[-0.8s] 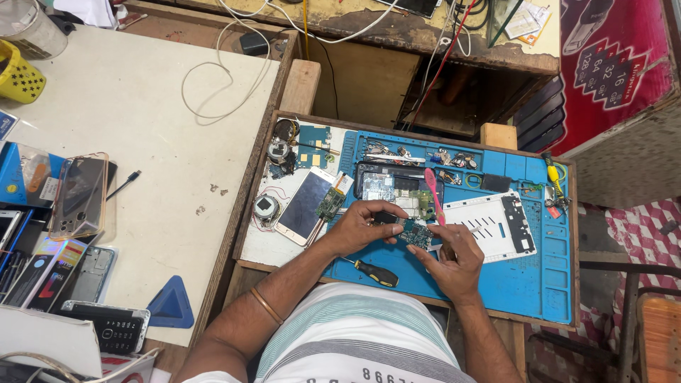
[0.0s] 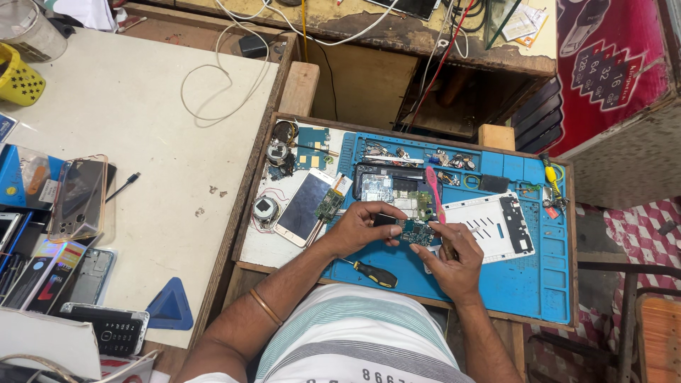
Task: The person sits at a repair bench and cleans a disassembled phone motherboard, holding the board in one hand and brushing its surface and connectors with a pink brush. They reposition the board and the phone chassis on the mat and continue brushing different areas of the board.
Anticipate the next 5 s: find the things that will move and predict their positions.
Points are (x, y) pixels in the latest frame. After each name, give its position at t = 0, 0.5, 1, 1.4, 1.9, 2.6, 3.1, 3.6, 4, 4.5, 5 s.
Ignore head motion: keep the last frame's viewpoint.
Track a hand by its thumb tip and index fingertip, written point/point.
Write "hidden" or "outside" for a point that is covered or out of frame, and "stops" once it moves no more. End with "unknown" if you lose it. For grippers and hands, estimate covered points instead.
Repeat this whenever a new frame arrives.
small green circuit board: (413, 232) (412, 233) (412, 232) (407, 216) (382, 190) stops
pink brush: (438, 207) (437, 207) (439, 208) (447, 200) (415, 213) stops
left hand: (397, 230)/(404, 218) (395, 226)/(404, 218) (397, 224)/(405, 217) (392, 220)/(397, 202) (378, 198)/(380, 179) stops
right hand: (415, 249)/(431, 224) (415, 249)/(430, 227) (414, 248)/(430, 226) (426, 238)/(438, 217) stops

